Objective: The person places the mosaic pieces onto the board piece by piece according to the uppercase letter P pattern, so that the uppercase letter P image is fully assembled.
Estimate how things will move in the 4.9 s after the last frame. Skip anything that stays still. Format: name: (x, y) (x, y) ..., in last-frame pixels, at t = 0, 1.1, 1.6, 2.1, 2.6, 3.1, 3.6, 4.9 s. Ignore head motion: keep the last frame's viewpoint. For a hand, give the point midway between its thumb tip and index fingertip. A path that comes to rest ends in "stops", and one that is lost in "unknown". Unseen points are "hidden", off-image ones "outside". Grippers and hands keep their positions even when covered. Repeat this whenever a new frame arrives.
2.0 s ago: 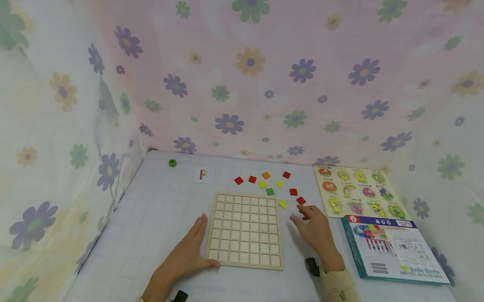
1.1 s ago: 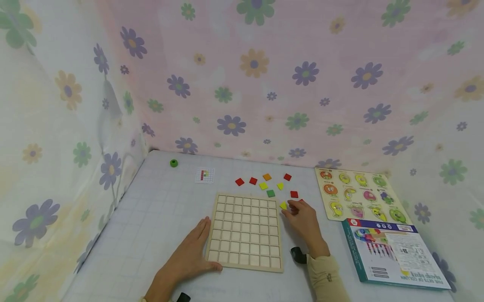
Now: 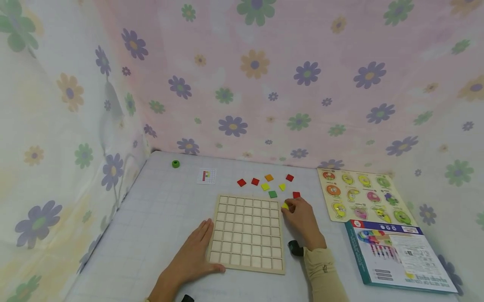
yellow square mosaic tile: (285, 206) (287, 208) (283, 206) (270, 205) (261, 206) (258, 208) stops
right hand: (288, 207) (289, 209) (285, 205) (271, 207) (262, 209) (260, 210) stops

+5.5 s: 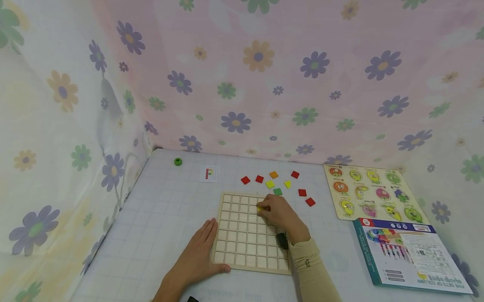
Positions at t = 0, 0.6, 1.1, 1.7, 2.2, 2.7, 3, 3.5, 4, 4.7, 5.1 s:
right hand: (261, 211) (265, 206) (280, 191) (285, 177) (281, 175) (280, 176) (280, 175) (279, 175) (281, 176) (280, 176) (277, 179)

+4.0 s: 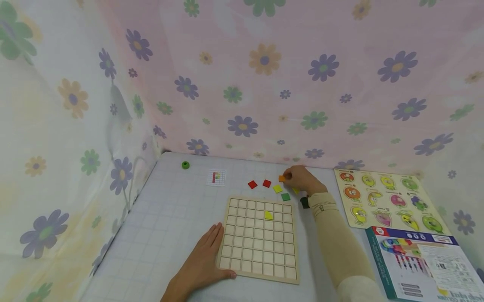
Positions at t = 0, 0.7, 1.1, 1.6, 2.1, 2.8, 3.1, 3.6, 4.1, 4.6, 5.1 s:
orange square mosaic tile: (282, 179) (282, 177) (279, 180) (274, 190) (265, 205) (260, 212) stops
right hand: (289, 180) (288, 180) (285, 183) (281, 194) (272, 210) (266, 217) (266, 217) (265, 218) (263, 219) (263, 211) (286, 206)

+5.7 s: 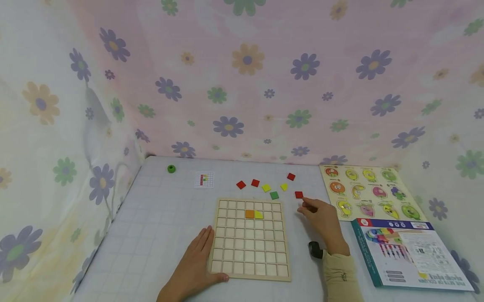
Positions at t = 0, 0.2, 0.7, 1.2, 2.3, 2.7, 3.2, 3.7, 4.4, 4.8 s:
red square mosaic tile: (306, 205) (306, 205) (306, 205) (306, 205) (307, 202) (306, 203) (305, 202) (297, 198) (275, 197) (263, 199)
right hand: (305, 205) (315, 208) (319, 213) (318, 211) (313, 207) (313, 208) (311, 206) (302, 202) (281, 202) (268, 204)

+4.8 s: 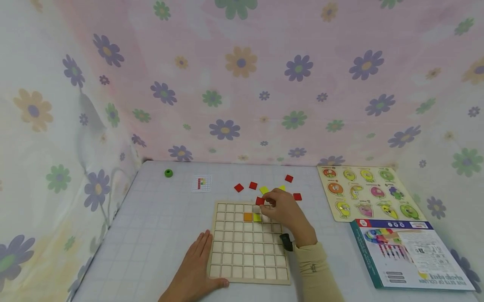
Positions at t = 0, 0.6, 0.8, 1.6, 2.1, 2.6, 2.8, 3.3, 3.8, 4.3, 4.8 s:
red square mosaic tile: (260, 201) (246, 205) (242, 205) (239, 210) (238, 214) stops
right hand: (266, 206) (252, 210) (249, 210) (244, 214) (244, 218) stops

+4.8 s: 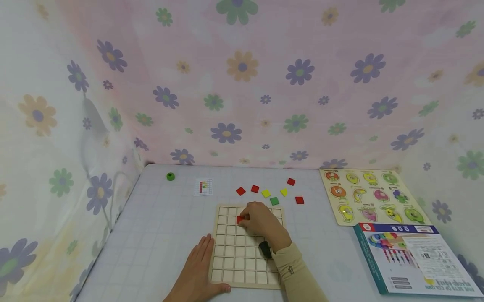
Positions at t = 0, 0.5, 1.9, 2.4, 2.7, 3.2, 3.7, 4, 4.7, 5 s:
right hand: (243, 223) (243, 223) (256, 213) (287, 206) (300, 205) (309, 204) (309, 202) (307, 201) (305, 203) (304, 205)

